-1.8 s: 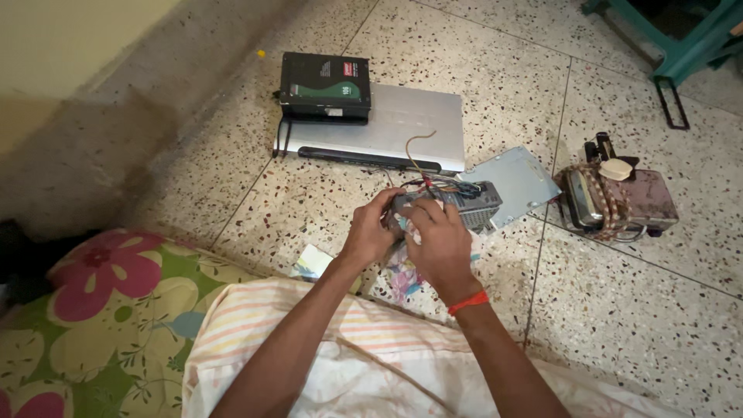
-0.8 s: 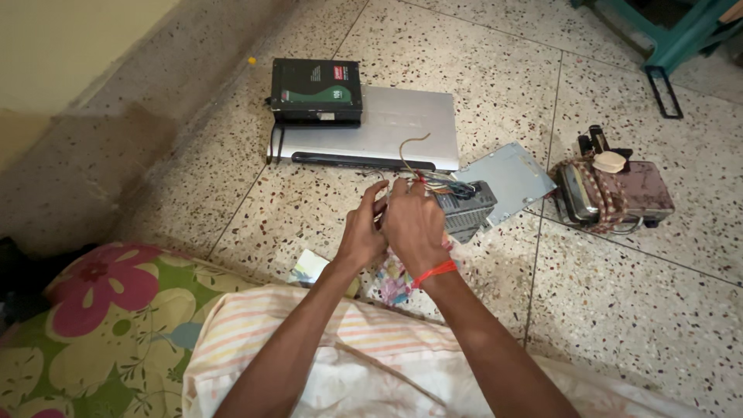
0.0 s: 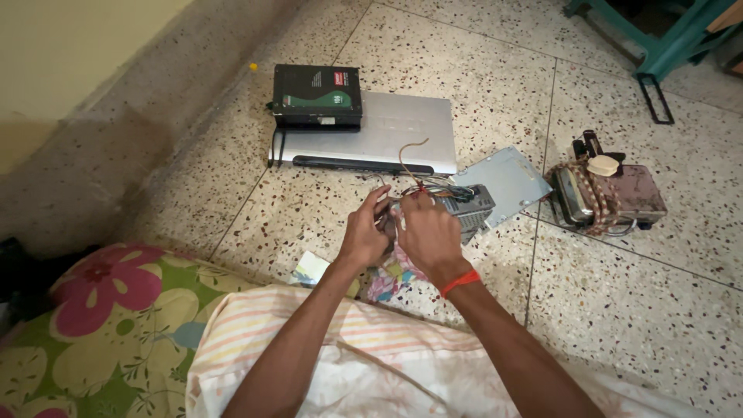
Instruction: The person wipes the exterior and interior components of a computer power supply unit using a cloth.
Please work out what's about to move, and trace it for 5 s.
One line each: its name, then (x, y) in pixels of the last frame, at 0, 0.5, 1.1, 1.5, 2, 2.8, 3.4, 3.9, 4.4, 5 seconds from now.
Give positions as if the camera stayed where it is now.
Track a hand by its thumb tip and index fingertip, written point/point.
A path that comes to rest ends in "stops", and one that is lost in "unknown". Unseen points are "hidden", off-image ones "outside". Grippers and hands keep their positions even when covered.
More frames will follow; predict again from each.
grey metal power supply unit with wires: (453, 211) (455, 207) (457, 208) (459, 208) (425, 210) (454, 204) (452, 203) (434, 208) (422, 214) (438, 212)
multicoloured floral cloth: (392, 273) (397, 261) (400, 263) (408, 260) (414, 250) (401, 260) (402, 257) (402, 266) (424, 251) (417, 268)
left hand: (392, 222)/(388, 185) (401, 232)/(386, 186) (400, 235)/(390, 190) (401, 235)/(393, 193) (406, 232)/(400, 192) (391, 230)/(394, 193) (399, 229)/(395, 194) (402, 225)/(395, 190) (402, 230)/(394, 194) (404, 233)/(397, 196)
right hand: (396, 213)/(409, 209) (407, 236)/(412, 208) (403, 223)/(399, 195) (424, 236)/(405, 206) (430, 223)/(434, 196) (409, 226)/(398, 196) (412, 238)/(399, 206) (418, 243)/(419, 221) (439, 221)/(438, 189) (429, 256)/(422, 222)

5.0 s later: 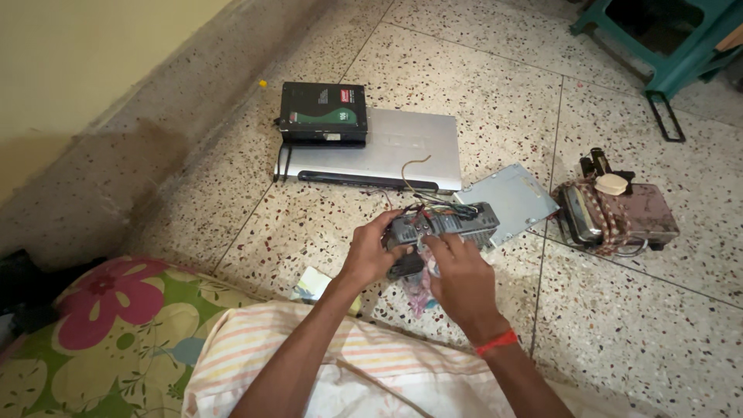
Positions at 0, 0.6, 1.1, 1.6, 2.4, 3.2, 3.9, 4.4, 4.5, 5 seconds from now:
grey metal power supply unit with wires: (441, 230) (418, 235) (415, 239) (414, 239) (409, 240) (411, 237) (414, 245) (418, 236) stops
multicoloured floral cloth: (420, 288) (428, 276) (436, 270) (438, 272) (436, 278) (434, 273) (489, 221) (503, 245) (502, 251) (453, 265)
left hand: (408, 251)/(401, 213) (408, 254)/(402, 214) (406, 254)/(403, 216) (404, 253)/(402, 210) (405, 254)/(400, 207) (404, 253)/(404, 207) (398, 246)/(399, 202) stops
right hand: (432, 275)/(425, 241) (438, 223)/(429, 199) (441, 232)/(421, 222) (442, 234)/(427, 220) (419, 240)/(422, 214) (416, 219)/(419, 210) (416, 225)/(397, 208) (426, 239)/(427, 216) (429, 245)/(423, 231) (429, 241)/(424, 218)

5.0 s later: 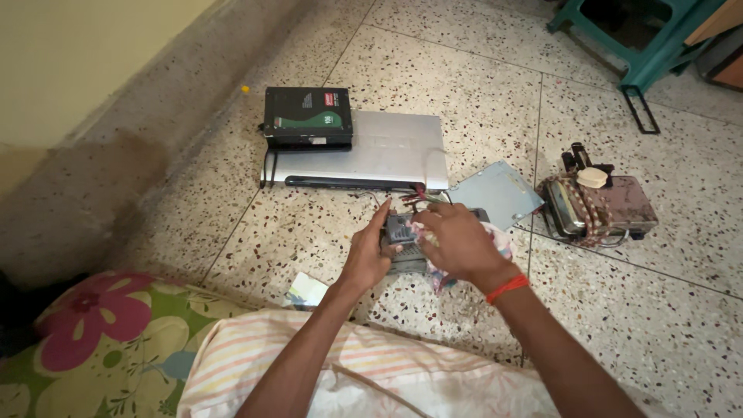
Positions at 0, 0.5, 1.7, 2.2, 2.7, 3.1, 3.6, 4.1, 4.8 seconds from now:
grey metal power supply unit with wires: (411, 242) (408, 240) (428, 228) (408, 238) (410, 236) (410, 236) (410, 239) (416, 238) (410, 241)
multicoloured floral cloth: (446, 265) (432, 249) (429, 268) (439, 274) (491, 246) (489, 245) (489, 239) (489, 259) (491, 239)
left hand: (392, 251)/(386, 200) (394, 248)/(388, 204) (388, 245)/(392, 206) (394, 242)/(395, 206) (395, 244)/(395, 207) (396, 245)/(396, 209) (395, 247)/(398, 212) (393, 246)/(395, 208) (396, 252)/(392, 210)
right hand: (422, 242)/(416, 219) (423, 237)/(423, 211) (406, 237)/(403, 219) (419, 227)/(425, 204) (417, 231)/(418, 215) (421, 228)/(421, 214) (421, 230)/(419, 222) (421, 238)/(422, 219) (423, 240)/(419, 225)

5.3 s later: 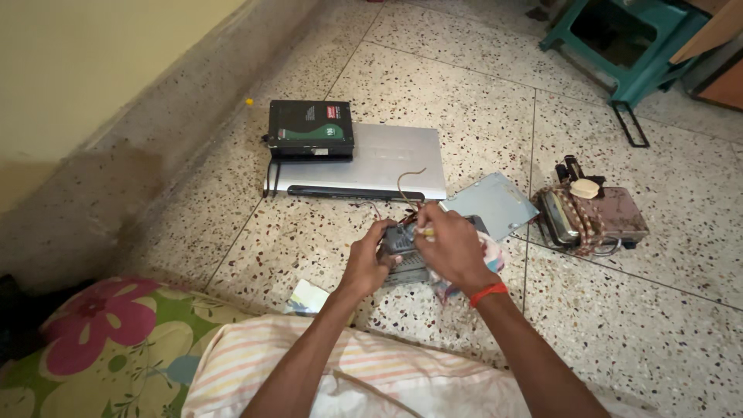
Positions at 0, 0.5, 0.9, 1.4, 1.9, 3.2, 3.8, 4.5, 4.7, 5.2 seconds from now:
grey metal power supply unit with wires: (409, 250) (408, 256) (404, 256) (424, 243) (427, 243) (405, 250) (405, 256) (410, 254) (410, 252) (420, 251)
multicoloured floral cloth: (488, 255) (476, 250) (473, 253) (468, 262) (476, 272) (470, 256) (471, 255) (437, 285) (482, 270) (443, 288)
left hand: (397, 260)/(395, 226) (398, 262)/(385, 211) (402, 264)/(391, 225) (396, 252)/(390, 219) (399, 256)/(400, 230) (399, 258)/(387, 216) (399, 260)/(384, 214) (405, 265)/(397, 232) (404, 263)/(395, 229) (403, 259)/(393, 226)
right hand: (420, 238)/(424, 227) (399, 237)/(397, 224) (396, 230)/(393, 222) (405, 220)/(409, 213) (413, 237)/(414, 226) (398, 224)/(399, 219) (395, 236)/(393, 233) (420, 249)/(413, 241) (419, 243)/(419, 231) (434, 245)/(435, 234)

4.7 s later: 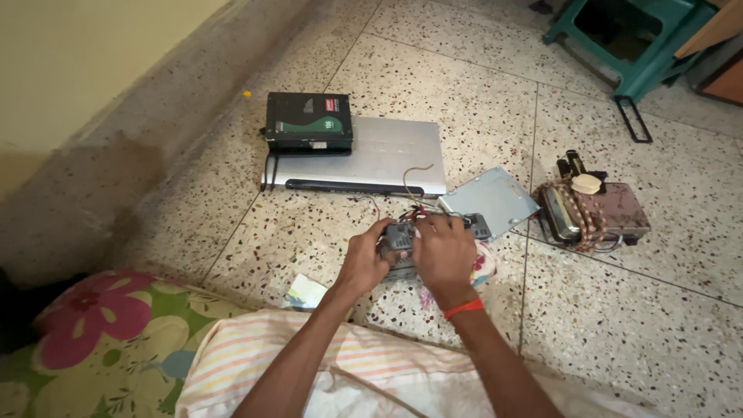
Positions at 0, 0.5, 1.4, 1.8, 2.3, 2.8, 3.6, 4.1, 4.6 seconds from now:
grey metal power supply unit with wires: (409, 246) (418, 245) (423, 245) (422, 245) (426, 245) (430, 245) (428, 240) (438, 243) (423, 242)
multicoloured floral cloth: (481, 265) (441, 282) (439, 289) (439, 286) (442, 284) (503, 276) (439, 249) (433, 278) (491, 281)
right hand: (418, 237)/(418, 224) (432, 239)/(433, 228) (432, 243)/(432, 234) (437, 248)/(432, 234) (446, 237)/(444, 226) (445, 248)/(441, 230) (431, 234)/(431, 226) (423, 271)/(424, 263) (434, 233)/(434, 223)

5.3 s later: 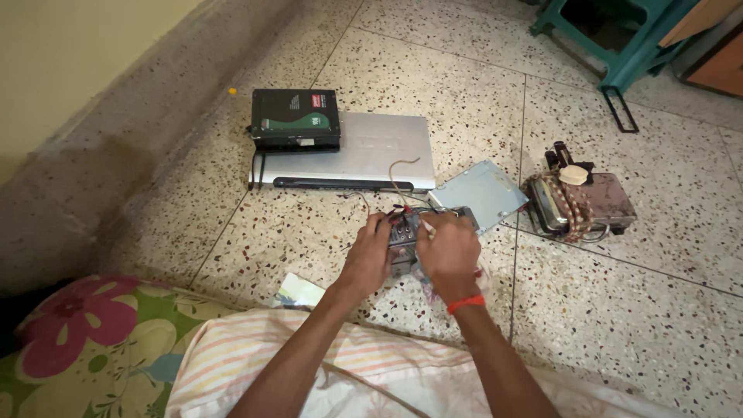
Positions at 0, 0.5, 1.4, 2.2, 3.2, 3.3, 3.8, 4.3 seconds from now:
grey metal power supply unit with wires: (412, 238) (414, 238) (414, 238) (416, 236) (415, 236) (413, 237) (419, 234) (435, 234)
multicoloured floral cloth: (430, 283) (428, 282) (472, 283) (480, 284) (486, 265) (487, 267) (442, 265) (447, 271)
left hand: (398, 250)/(390, 220) (397, 251)/(393, 219) (400, 254)/(388, 221) (395, 254)/(389, 221) (400, 251)/(392, 216) (399, 252)/(390, 220) (411, 255)/(386, 217) (437, 227)/(441, 198)
right hand: (423, 226)/(422, 219) (426, 227)/(429, 219) (426, 227)/(429, 223) (424, 236)/(427, 234) (430, 224)/(425, 215) (429, 224)/(428, 215) (451, 228)/(459, 203) (451, 237)/(458, 209)

